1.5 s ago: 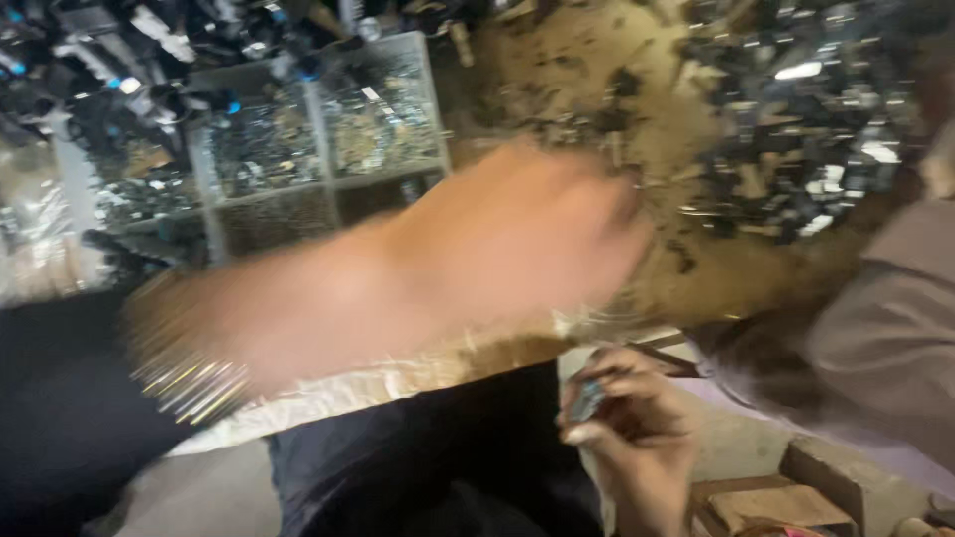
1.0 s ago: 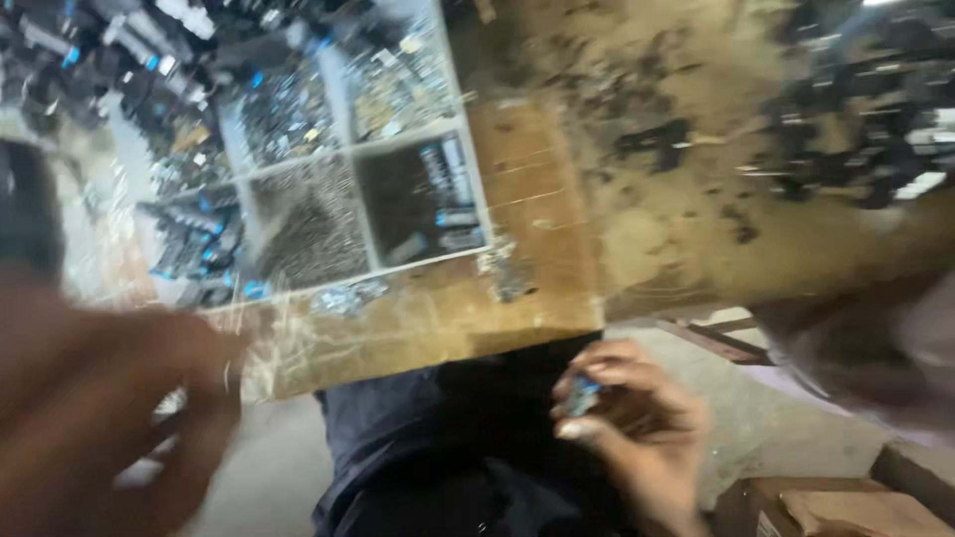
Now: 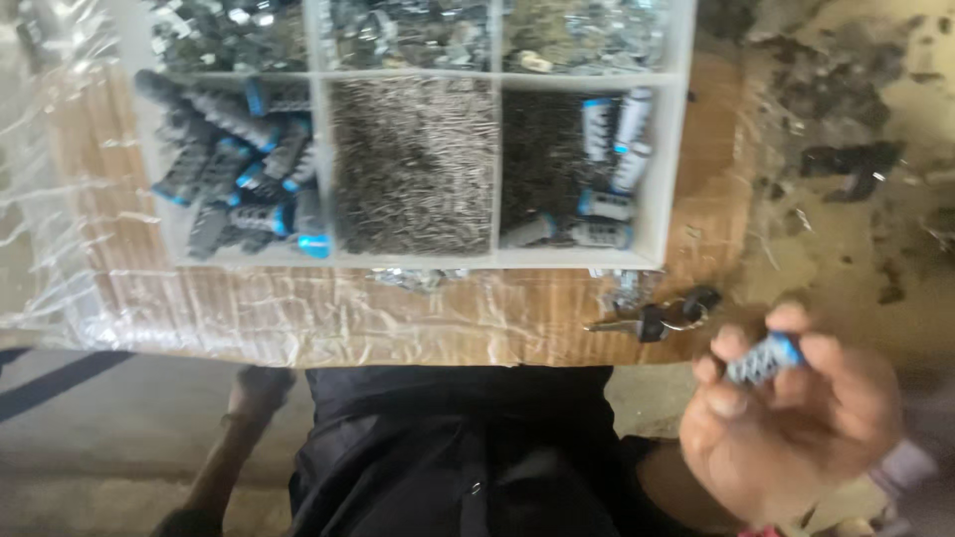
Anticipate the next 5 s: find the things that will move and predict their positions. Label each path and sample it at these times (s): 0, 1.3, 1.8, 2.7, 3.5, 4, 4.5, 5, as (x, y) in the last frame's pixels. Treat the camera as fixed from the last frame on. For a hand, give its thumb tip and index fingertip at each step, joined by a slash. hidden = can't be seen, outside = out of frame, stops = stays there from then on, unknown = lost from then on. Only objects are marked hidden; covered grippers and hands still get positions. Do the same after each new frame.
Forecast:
gray lock cylinder with blue cap: (762, 359) (505, 401) (507, 399) (532, 393) (494, 408) (522, 427) (545, 413) (516, 416)
left hand: (301, 372)/(293, 374) (420, 433)/(414, 430) (451, 431)/(449, 420) (387, 391)/(398, 366) (426, 413)/(429, 378) (398, 372)/(388, 361) (504, 449)/(505, 441) (439, 405)/(424, 371)
right hand: (735, 402)/(821, 351) (505, 436)/(525, 379) (503, 435)/(514, 387) (526, 427)/(555, 364) (495, 444)/(509, 396) (519, 457)/(541, 402) (537, 452)/(555, 392) (518, 444)/(527, 391)

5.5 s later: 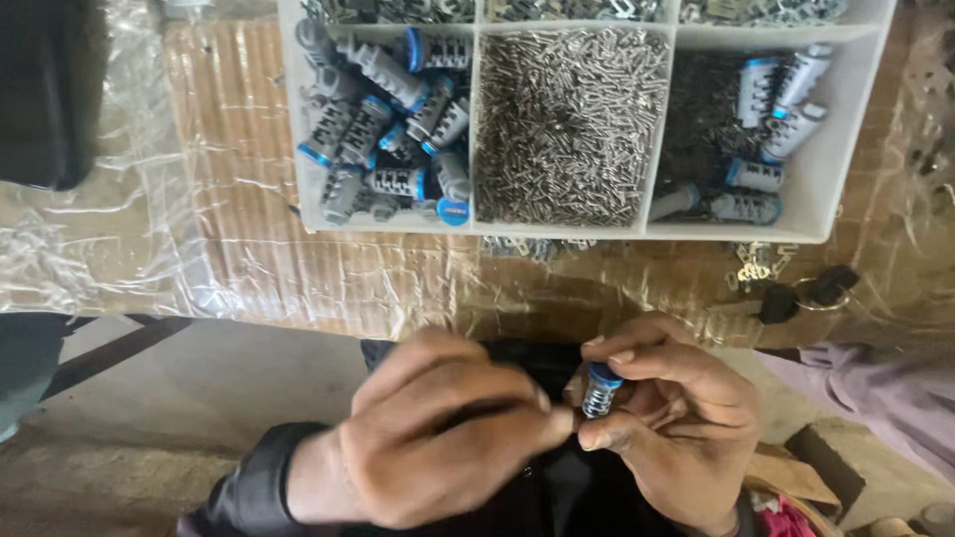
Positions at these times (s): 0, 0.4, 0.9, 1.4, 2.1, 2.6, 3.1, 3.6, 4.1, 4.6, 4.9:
gray lock cylinder with blue cap: (600, 391) (617, 390) (754, 442) (639, 394) (552, 379) (597, 377) (623, 449) (768, 373) (568, 409) hidden hidden
black-headed keys on a ring: (801, 295) (801, 295) (801, 295) (801, 295) (801, 295) (801, 295) (801, 295) (542, 379) (452, 398) hidden hidden
left hand: (519, 395)/(514, 388) (576, 429)/(600, 420) (646, 347)/(674, 286) (533, 353)/(549, 343) (428, 361)/(405, 316) (456, 358)/(459, 348) (614, 469)/(629, 414) (646, 410)/(639, 341) (523, 434)/(494, 394) (494, 211)/(509, 167) (529, 131)/(534, 98)
right hand: (596, 422)/(626, 365) (606, 420)/(627, 385) (730, 466)/(774, 416) (624, 426)/(658, 367) (541, 409)/(555, 359) (597, 414)/(618, 349) (643, 465)/(651, 416) (776, 394)/(792, 354) (616, 415)/(598, 391) (768, 222)/(768, 172) (755, 183)/(729, 128)

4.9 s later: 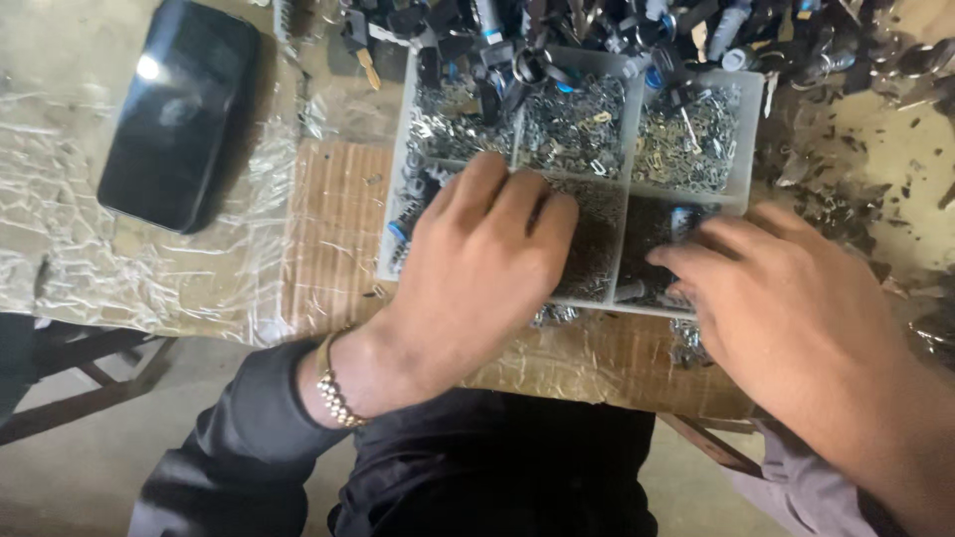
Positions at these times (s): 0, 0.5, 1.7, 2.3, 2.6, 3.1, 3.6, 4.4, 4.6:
gray lock cylinder with blue cap: hidden (634, 218) (630, 254) (619, 249) (617, 252) (643, 230) (637, 244) (621, 262) (633, 242)
left hand: (537, 240)/(543, 221) (583, 238)/(585, 215) (592, 261)/(592, 239) (583, 268)/(579, 243) (579, 266)/(569, 236) (584, 242)/(580, 223) (586, 242)/(584, 218) (589, 271)/(572, 255) (586, 240)/(582, 214)
right hand: (690, 295)/(671, 257) (650, 240)/(651, 196) (627, 277)/(653, 227) (624, 272)/(643, 226) (621, 272)/(640, 236) (627, 258)/(661, 199) (630, 269)/(669, 214) (613, 286)/(637, 241) (621, 261)/(651, 204)

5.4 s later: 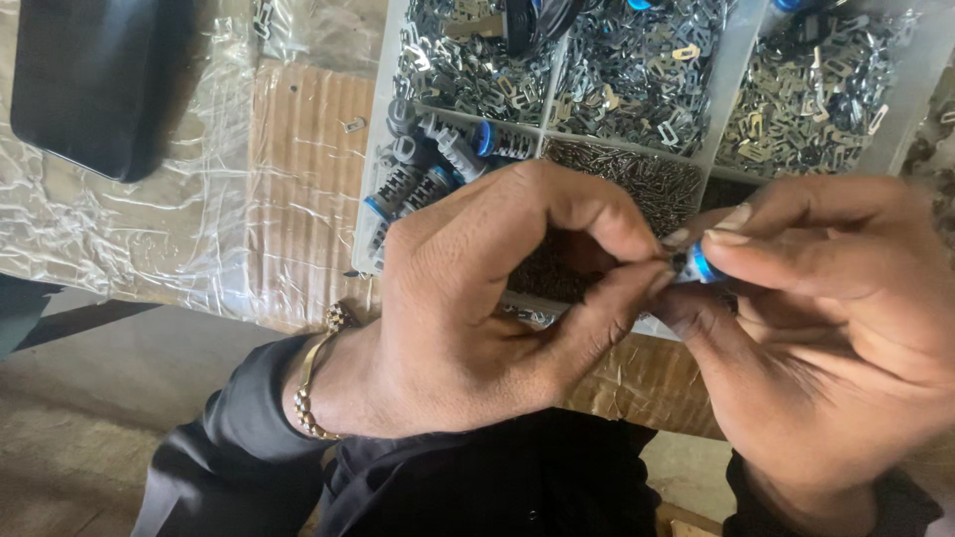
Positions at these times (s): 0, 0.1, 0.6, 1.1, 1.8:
gray lock cylinder with blue cap: (691, 265) (688, 270) (682, 274) (684, 282) (772, 477)
left hand: (647, 275)/(613, 233) (652, 278)/(613, 243) (630, 284)/(612, 261) (626, 281)/(588, 267) (659, 439)/(725, 412)
right hand: (678, 279)/(741, 231) (677, 280)/(740, 236) (668, 279)/(732, 241) (674, 289)/(738, 246) (717, 499)/(798, 484)

